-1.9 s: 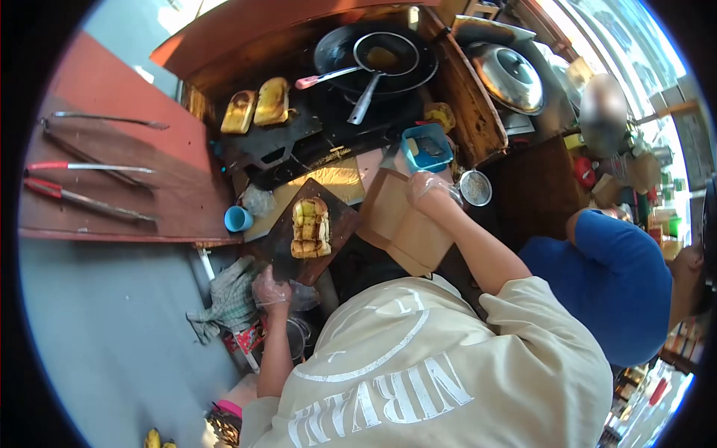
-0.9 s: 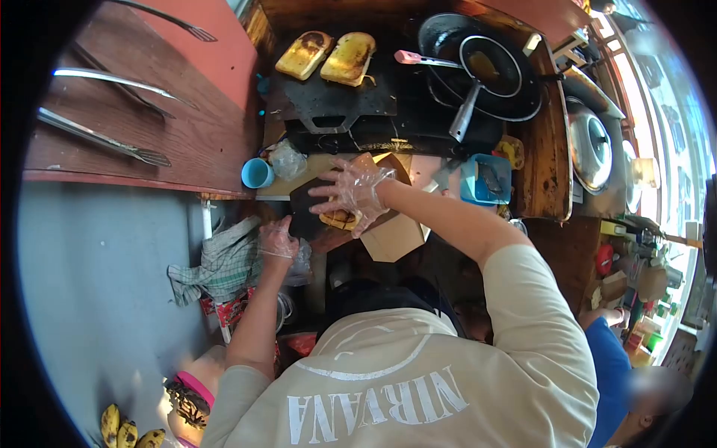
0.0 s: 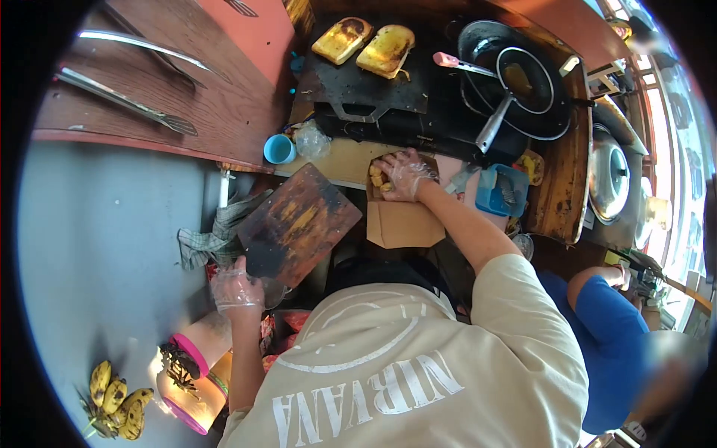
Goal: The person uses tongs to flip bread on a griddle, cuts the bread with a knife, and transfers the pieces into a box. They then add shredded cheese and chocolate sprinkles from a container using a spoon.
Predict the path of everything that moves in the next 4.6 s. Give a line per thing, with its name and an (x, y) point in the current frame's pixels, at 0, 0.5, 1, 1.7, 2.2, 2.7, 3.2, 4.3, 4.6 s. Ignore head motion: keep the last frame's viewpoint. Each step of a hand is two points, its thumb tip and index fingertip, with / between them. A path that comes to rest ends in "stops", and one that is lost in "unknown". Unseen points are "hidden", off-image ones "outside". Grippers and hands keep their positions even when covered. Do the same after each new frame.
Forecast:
brown cardboard takeaway box: (403, 204) (403, 204) (403, 200) (403, 195) (399, 204) (392, 194) (394, 196) stops
dark wooden cutting board: (298, 224) (301, 221) (308, 209) (352, 173) stops
toast cut into pieces: (383, 177) (389, 179) (396, 175) (401, 172) (409, 173) (395, 173) stops
red-handled metal tongs: (132, 78) (132, 78) (132, 78) (132, 78) (132, 78) (110, 68) (87, 64) (290, 75) (299, 129)
left hand: (256, 280)/(242, 258) (260, 273)/(245, 252) (267, 244)/(261, 225) (327, 181)/(332, 165) (415, 178)/(408, 160) unknown
right hand: (387, 194)/(379, 162) (407, 187)/(405, 157) (439, 192)/(440, 194) (442, 204)/(446, 204) (433, 197)/(434, 202) (424, 202)/(428, 198) (423, 207)/(427, 204) (430, 203)/(432, 203) (429, 197)/(431, 198)

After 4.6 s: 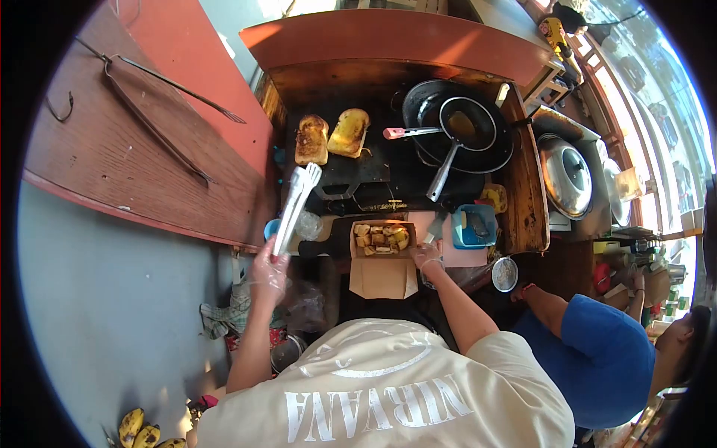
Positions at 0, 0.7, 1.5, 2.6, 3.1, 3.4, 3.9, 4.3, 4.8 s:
brown cardboard takeaway box: (383, 258) (382, 258) (384, 260) (425, 286) (420, 280) (417, 274) (381, 248) (383, 255) (386, 253)
toast cut into pieces: (382, 237) (381, 238) (385, 241) (424, 266) (418, 261) (415, 256) (383, 235) stops
red-handled metal tongs: (291, 213) (321, 157) (306, 193) (327, 257) (298, 195) (264, 185) (205, 127) (168, 146) (172, 163)
toasted bread slice, darker: (311, 140) (311, 140) (312, 139) (357, 238) (318, 122) stops
toasted bread slice, yellower: (348, 132) (347, 109) (356, 126) stops
left hand: (282, 255)/(276, 239) (318, 180)/(311, 171) (305, 212)/(310, 221) (304, 287)/(303, 290) (293, 216)/(294, 226) (237, 262)/(229, 247) (87, 92)/(102, 70) (104, 125)/(113, 112) (353, 263)/(372, 238)
right hand: (412, 250)/(415, 250) (410, 251)/(413, 251) (412, 253)/(412, 252) (452, 284)/(451, 273) (447, 278)/(448, 267) (444, 271)/(440, 260) (416, 252)/(414, 248) (413, 248)/(415, 249) (463, 276)/(464, 276)

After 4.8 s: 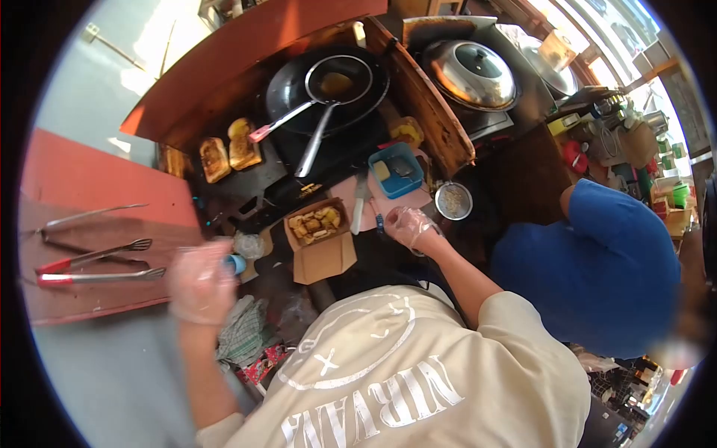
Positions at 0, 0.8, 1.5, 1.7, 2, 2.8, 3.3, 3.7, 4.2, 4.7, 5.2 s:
small cheese block: (381, 170) (385, 168) (390, 167) (357, 171) (326, 199) (321, 230) (317, 235) (314, 238) (311, 242) (311, 238) (312, 234)
small metal grater: (401, 167) (417, 175) (425, 163) (385, 176) (356, 205) (323, 216) (326, 221) (329, 219) hidden hidden hidden
left hand: (223, 271)/(225, 245) (389, 165)/(388, 162) (400, 176)/(392, 159) (354, 172)/(351, 151) (315, 200)/(318, 180) (319, 223)/(319, 224) (312, 210)/(312, 214) (311, 206)/(313, 207) (295, 236)/(301, 232) (305, 231)/(308, 228) (298, 222)/(304, 220)
right hand: (387, 226)/(392, 224) (442, 193)/(440, 188) (456, 181)/(453, 174) (433, 191)/(421, 176) (385, 219)/(373, 211) (334, 244)/(335, 232) (342, 247)/(338, 231) (354, 252)/(351, 244) (335, 256)/(334, 250) (327, 259)/(327, 252) (321, 269)/(322, 260)

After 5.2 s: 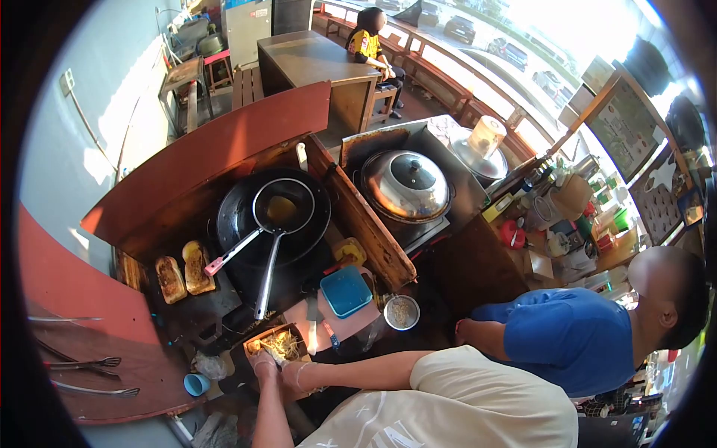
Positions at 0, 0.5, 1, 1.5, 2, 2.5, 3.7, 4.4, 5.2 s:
small cheese block: (272, 355) (265, 348) (264, 350) (263, 353) (262, 355) (259, 352) (260, 350) (256, 357) (280, 351)
small metal grater: hidden (273, 358) (271, 356) (269, 354) (267, 352) (269, 354) (272, 356) (267, 353) (282, 341)
left hand: (257, 345)/(262, 343) (253, 340)/(258, 338) (270, 352)/(264, 346) (277, 362)/(270, 352) (269, 359)/(257, 351) (266, 351)/(257, 343) (266, 349)/(257, 342) (261, 362)/(253, 351) (282, 351)/(276, 343)
right hand: (286, 387)/(285, 379) (291, 383)/(294, 378) (278, 378)/(277, 373) (291, 377)/(291, 374) (299, 379)/(294, 376) (294, 376)/(291, 374) (300, 380)/(296, 378) (299, 377)/(297, 375) (298, 369)/(300, 367)

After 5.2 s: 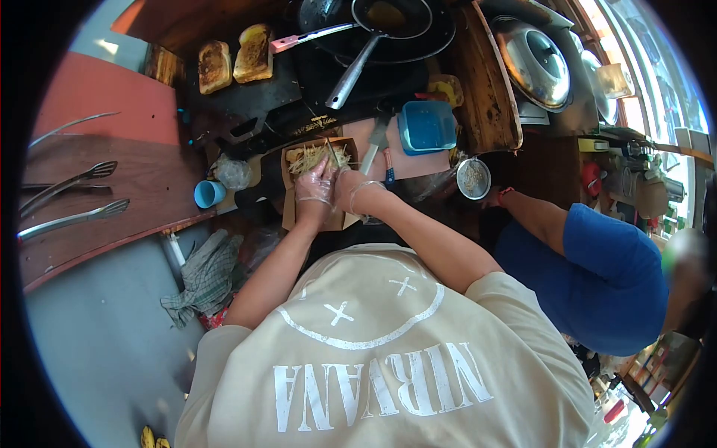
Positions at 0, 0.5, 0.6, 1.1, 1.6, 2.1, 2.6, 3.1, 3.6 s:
small cheese block: (328, 168) (294, 160) (289, 161) (266, 161) (296, 151) (286, 156) (381, 147) (411, 117) (411, 117)
small metal grater: (333, 157) (302, 163) (297, 163) (301, 176) (308, 180) (315, 176) (441, 136) (433, 128) (433, 128)
left hand: (332, 168)/(327, 156) (294, 159)/(289, 153) (291, 160)/(287, 154) (266, 162)/(265, 158) (288, 158)/(289, 147) (283, 159)/(282, 151) (391, 152)/(388, 139) (423, 147)/(424, 139) (314, 170)/(313, 168)
right hand: (341, 197)/(343, 195) (315, 201)/(315, 197) (315, 202)/(315, 198) (328, 205)/(331, 201) (332, 198)/(335, 194) (349, 191)/(349, 186) (460, 166)/(462, 153) (448, 153)/(452, 140) (444, 159)/(457, 134)

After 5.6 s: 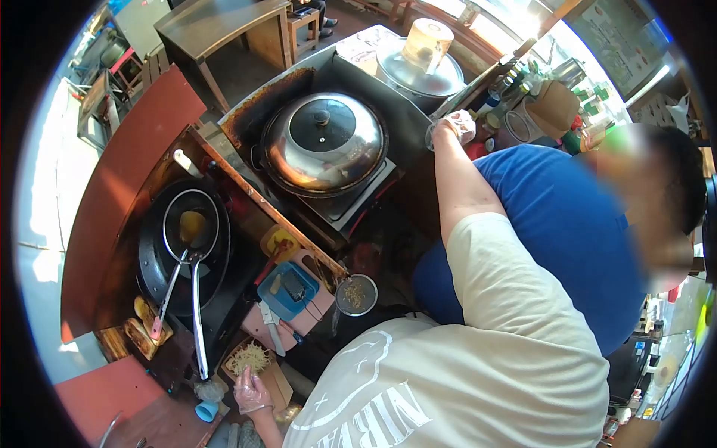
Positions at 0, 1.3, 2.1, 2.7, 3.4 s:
brown cardboard takeaway box: (257, 373) (263, 360) (256, 385) (251, 402) (251, 402)
plastic container of chocolate sprinkles: hidden (525, 129) (515, 259) (299, 427) (277, 415)
pink plastic spoon: hidden (527, 135) (551, 267) (279, 427) (258, 410)
left hand: (255, 380)/(248, 368) (293, 357)/(294, 345) (539, 285)/(534, 275) (269, 430)/(267, 424) (246, 411)/(250, 408)
right hand: (454, 120)/(451, 122) (531, 141)/(531, 140) (549, 254)/(545, 258) (314, 420)/(323, 414) (283, 411)/(291, 402)

